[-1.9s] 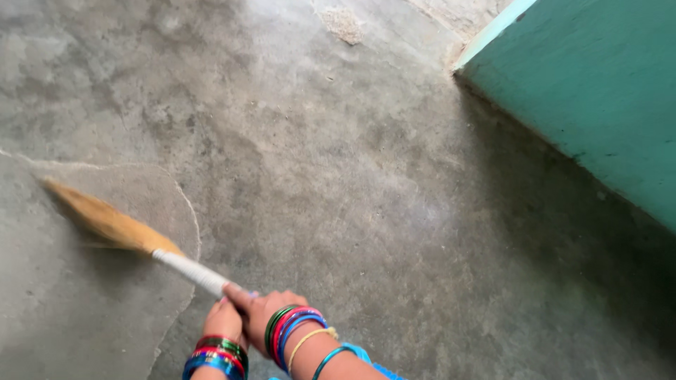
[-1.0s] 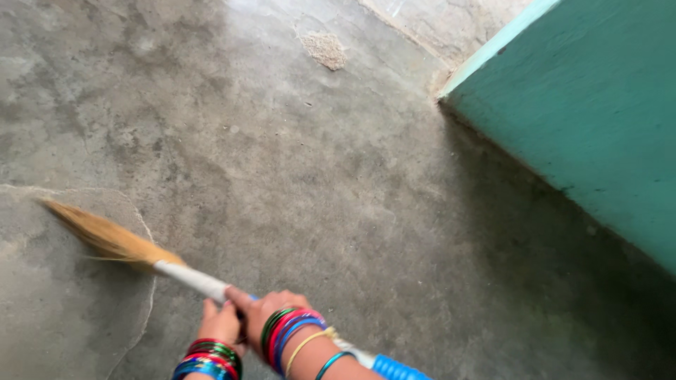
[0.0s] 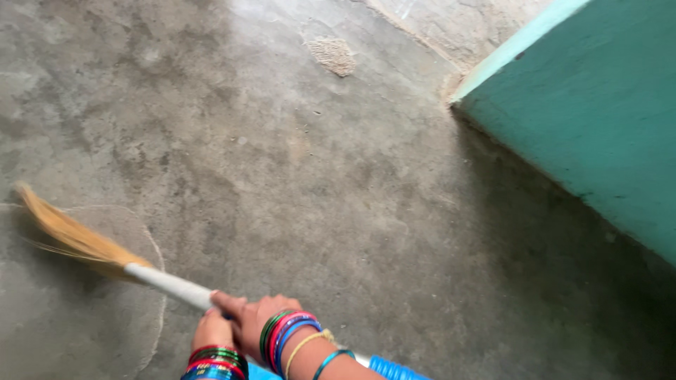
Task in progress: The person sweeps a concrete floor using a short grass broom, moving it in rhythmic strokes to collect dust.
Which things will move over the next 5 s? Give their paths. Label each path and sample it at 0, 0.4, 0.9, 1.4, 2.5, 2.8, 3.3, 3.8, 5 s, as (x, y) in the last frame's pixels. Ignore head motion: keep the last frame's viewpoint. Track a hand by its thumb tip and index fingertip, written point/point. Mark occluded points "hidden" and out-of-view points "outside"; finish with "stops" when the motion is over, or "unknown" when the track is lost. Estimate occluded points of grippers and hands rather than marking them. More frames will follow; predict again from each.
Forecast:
grass broom with white and blue handle: (174, 287) (262, 181) (117, 273) (288, 147) (296, 149) (266, 150) (190, 222) (309, 186) (245, 166)
left hand: (212, 303)/(234, 300) (285, 223)/(295, 226) (165, 299)/(167, 311) (292, 202)/(296, 198) (312, 195)/(308, 194) (276, 209)/(286, 221) (224, 257)/(230, 263) (328, 230)/(321, 229) (272, 210)/(267, 214)
right hand: (226, 323)/(214, 296) (287, 230)/(287, 197) (173, 313)/(166, 277) (304, 192)/(315, 165) (312, 196)/(317, 163) (279, 206)/(292, 173) (239, 281)/(224, 230) (325, 238)/(330, 198) (281, 240)/(281, 186)

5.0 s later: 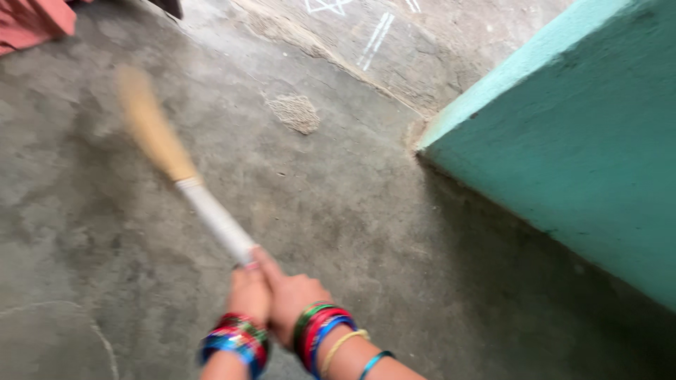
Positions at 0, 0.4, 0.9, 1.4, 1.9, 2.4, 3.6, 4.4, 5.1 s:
grass broom with white and blue handle: (219, 222) (155, 241) (191, 189) (248, 133) (158, 145) (197, 129) (239, 117) (255, 124) (283, 141)
left hand: (252, 260)/(247, 262) (196, 260)/(204, 258) (233, 211)/(228, 205) (269, 163)/(253, 162) (181, 160)/(153, 166) (216, 151)/(186, 148) (254, 141)/(224, 123) (266, 153)/(252, 143) (286, 168)/(287, 165)
right hand: (264, 306)/(259, 245) (209, 283)/(199, 248) (240, 225)/(229, 199) (264, 185)/(274, 157) (208, 180)/(201, 156) (227, 173)/(234, 152) (252, 162)/(262, 145) (270, 166)/(279, 149) (305, 176)/(308, 155)

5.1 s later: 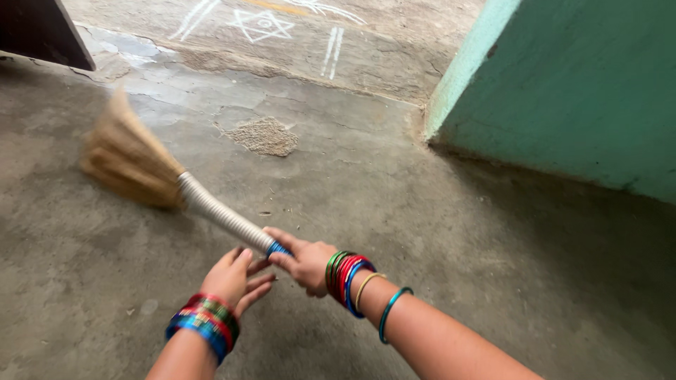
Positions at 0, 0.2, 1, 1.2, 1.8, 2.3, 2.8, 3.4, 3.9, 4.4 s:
grass broom with white and blue handle: (224, 216) (267, 195) (286, 255) (319, 214) (286, 264) (254, 262) (366, 237) (380, 265) (315, 173) (327, 191)
left hand: (246, 253)/(249, 248) (285, 244)/(280, 233) (328, 286)/(288, 266) (330, 282)/(293, 267) (317, 294)/(282, 273) (314, 276)/(307, 285) (378, 312)/(339, 280) (394, 308)/(353, 279) (342, 266)/(353, 271) (255, 279)/(254, 278)
right hand: (270, 258)/(269, 226) (299, 242)/(303, 212) (344, 297)/(333, 257) (358, 257)/(356, 223) (349, 311)/(336, 263) (337, 329)/(322, 276) (418, 290)/(408, 242) (442, 316)/(427, 271) (344, 244)/(355, 208) (272, 249)/(305, 240)

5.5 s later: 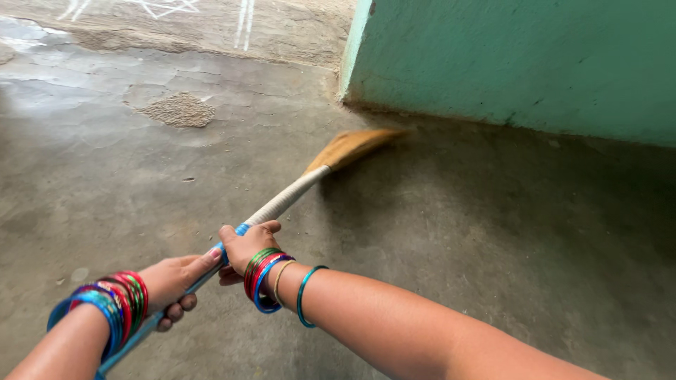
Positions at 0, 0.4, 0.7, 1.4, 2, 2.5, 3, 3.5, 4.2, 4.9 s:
grass broom with white and blue handle: (285, 197) (211, 170) (243, 160) (282, 169) (238, 137) (233, 168) (218, 137) (153, 139) (88, 235) (61, 234)
left hand: (218, 251)/(220, 272) (189, 250)/(208, 263) (182, 242)/(194, 258) (237, 221)/(241, 239) (205, 220)/(218, 238) (204, 237)/(223, 257) (208, 226)/(197, 233) (186, 227)/(187, 216) (174, 250)/(166, 250) (132, 226)/(142, 246)
right hand: (223, 226)/(256, 231) (178, 223)/(215, 211) (186, 206)/(229, 191) (237, 192)/(265, 198) (203, 189)/(243, 166) (203, 208)/(243, 195) (201, 189)/(234, 180) (163, 195)/(174, 183) (178, 255)/(156, 230) (143, 245)/(127, 219)

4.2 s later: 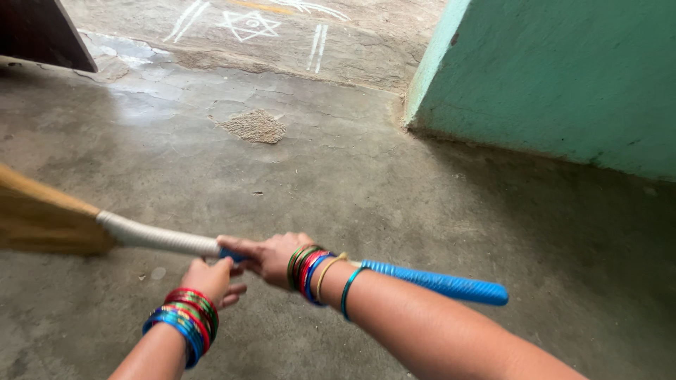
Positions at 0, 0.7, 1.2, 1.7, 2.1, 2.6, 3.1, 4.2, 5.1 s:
grass broom with white and blue handle: (161, 239) (137, 235) (204, 125) (202, 150) (212, 135) (212, 145) (199, 173) (251, 151) (209, 172)
left hand: (229, 258)/(221, 257) (193, 231)/(199, 250) (212, 204)/(222, 204) (220, 207)/(232, 206) (216, 203)/(233, 205) (221, 209)/(232, 208) (231, 210)/(238, 215) (259, 200)/(264, 204) (257, 202)/(252, 197)
right hand: (239, 264)/(220, 238) (208, 252)/(195, 226) (234, 161)/(240, 140) (248, 181)/(248, 160) (253, 176)/(257, 153) (247, 179)/(249, 157) (249, 206)/(245, 182) (292, 198)/(296, 173) (260, 205)/(256, 181)

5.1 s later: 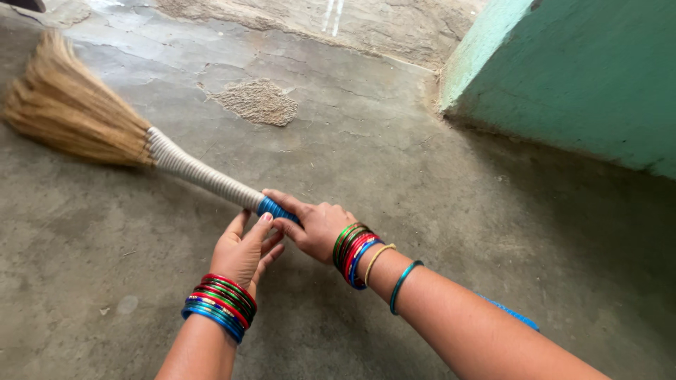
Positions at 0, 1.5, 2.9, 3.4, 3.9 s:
grass broom with white and blue handle: (206, 177) (211, 151) (202, 128) (181, 120) (189, 73)
left hand: (269, 216)/(260, 203) (262, 195)/(253, 182) (235, 158)/(215, 168) (219, 158)/(223, 176) (229, 93)/(234, 117)
right hand: (274, 224)/(267, 188) (238, 220)/(241, 170) (244, 152)/(251, 133) (249, 156)/(241, 131) (253, 114)/(250, 84)

